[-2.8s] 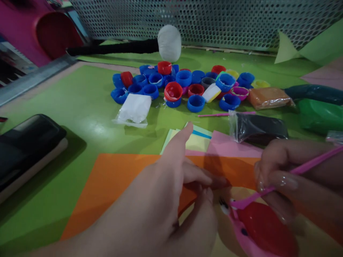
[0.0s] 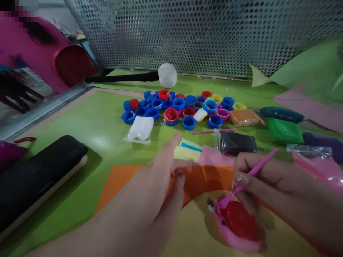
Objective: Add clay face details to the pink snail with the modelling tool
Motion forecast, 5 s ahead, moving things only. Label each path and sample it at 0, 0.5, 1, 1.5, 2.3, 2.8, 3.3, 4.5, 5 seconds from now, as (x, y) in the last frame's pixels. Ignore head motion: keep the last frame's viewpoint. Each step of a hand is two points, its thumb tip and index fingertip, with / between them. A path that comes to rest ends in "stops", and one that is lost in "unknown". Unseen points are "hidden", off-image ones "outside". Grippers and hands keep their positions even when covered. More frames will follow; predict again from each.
pink modelling tool: hidden (248, 170) (238, 164) (237, 154) (265, 148) (266, 145) (274, 143) hidden hidden
orange sheet with clay snails: (204, 232) (204, 232) (204, 232) (204, 232) (219, 236) (221, 239) (226, 249) hidden hidden
left hand: (177, 181)/(183, 143) (131, 206)/(175, 166) (136, 210)/(185, 169) (163, 203)/(164, 181) (161, 178)/(170, 159) (164, 171)/(170, 153) (160, 138)/(162, 117) unknown

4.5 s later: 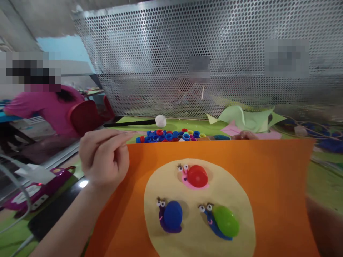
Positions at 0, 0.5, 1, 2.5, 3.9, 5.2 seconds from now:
pink modelling tool: hidden hidden hidden (203, 159) (198, 163) (210, 149)
orange sheet with clay snails: (196, 203) (196, 209) (194, 207) (191, 221) stops
packet of black clay: hidden hidden hidden (193, 167) (190, 171) (202, 157)
left hand: (120, 139)/(130, 135) (130, 140)/(141, 136) (144, 144)/(156, 138) (181, 165)/(173, 141) (185, 173)/(162, 143) (181, 163)/(173, 147)

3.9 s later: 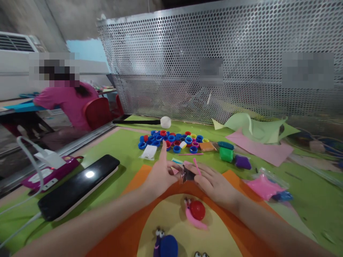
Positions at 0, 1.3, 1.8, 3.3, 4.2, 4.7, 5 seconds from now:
pink modelling tool: (196, 167) (211, 155) (209, 171) (212, 168) (214, 158) (210, 171) (212, 167)
packet of black clay: (188, 174) (202, 161) (194, 176) (199, 172) (201, 164) (201, 167) (201, 167)
left hand: (183, 175)/(163, 143) (179, 165)/(174, 149) (185, 173)/(173, 146) (173, 157)/(175, 154) (179, 169)/(175, 149) (187, 184)/(178, 153) (186, 176)/(177, 153)
right hand: (192, 178)/(185, 171) (199, 166)/(202, 162) (198, 181)/(200, 186) (197, 176)/(198, 174) (199, 169)/(200, 161) (191, 186)/(201, 182) (191, 181)/(204, 177)

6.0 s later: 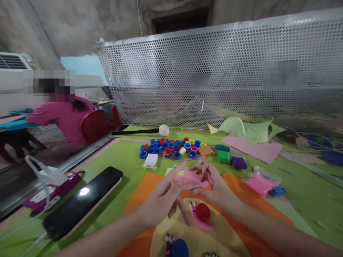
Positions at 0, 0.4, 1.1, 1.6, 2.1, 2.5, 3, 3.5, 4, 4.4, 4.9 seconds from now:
pink modelling tool: (207, 172) (208, 173) (203, 179) (202, 178) (205, 172) (205, 174) (209, 173) (209, 173) (208, 182) (206, 186) (207, 183)
left hand: (183, 177)/(182, 165) (181, 173)/(180, 159) (191, 192)/(195, 174) (188, 201)/(195, 172) (191, 196)/(188, 173) (193, 195)/(183, 169) (191, 190)/(179, 166) (187, 191)/(181, 168) (187, 197)/(190, 172) (192, 192)/(182, 174) (193, 193)/(189, 175)
right hand: (191, 187)/(194, 177) (192, 183)/(195, 176) (189, 198)/(197, 184) (189, 195)/(200, 184) (191, 189)/(201, 179) (190, 193)/(200, 181) (199, 177)/(204, 180) (206, 172)/(202, 181) (198, 189)/(193, 186) (196, 197)/(189, 191) (197, 193)/(192, 191)

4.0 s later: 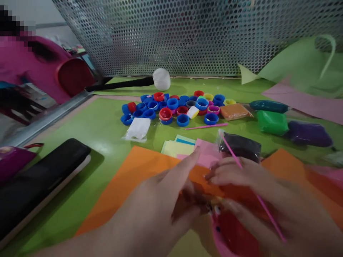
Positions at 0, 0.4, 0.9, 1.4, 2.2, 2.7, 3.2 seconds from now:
pink modelling tool: (253, 187) (249, 200) (258, 197) (261, 196) (256, 198) (256, 196) (260, 193)
left hand: (197, 205)/(204, 155) (211, 207)/(188, 153) (213, 209)/(200, 157) (214, 206)/(196, 156) (215, 206)/(196, 157) (212, 199)/(196, 158) (217, 202)/(197, 157)
right hand: (223, 194)/(212, 190) (219, 215)/(204, 204) (225, 212)/(215, 212) (223, 205)/(217, 205) (224, 207)/(219, 215) (225, 205)/(216, 206) (224, 206)/(219, 204)

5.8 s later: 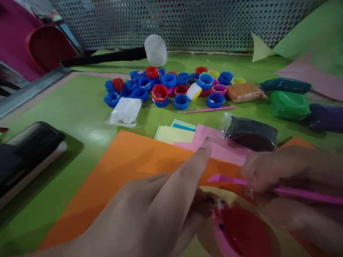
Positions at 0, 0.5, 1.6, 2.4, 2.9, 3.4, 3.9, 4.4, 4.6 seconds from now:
pink modelling tool: hidden (276, 195) (278, 198) (272, 173) (259, 149) (250, 156) stops
left hand: (207, 213)/(208, 143) (194, 211)/(208, 147) unknown

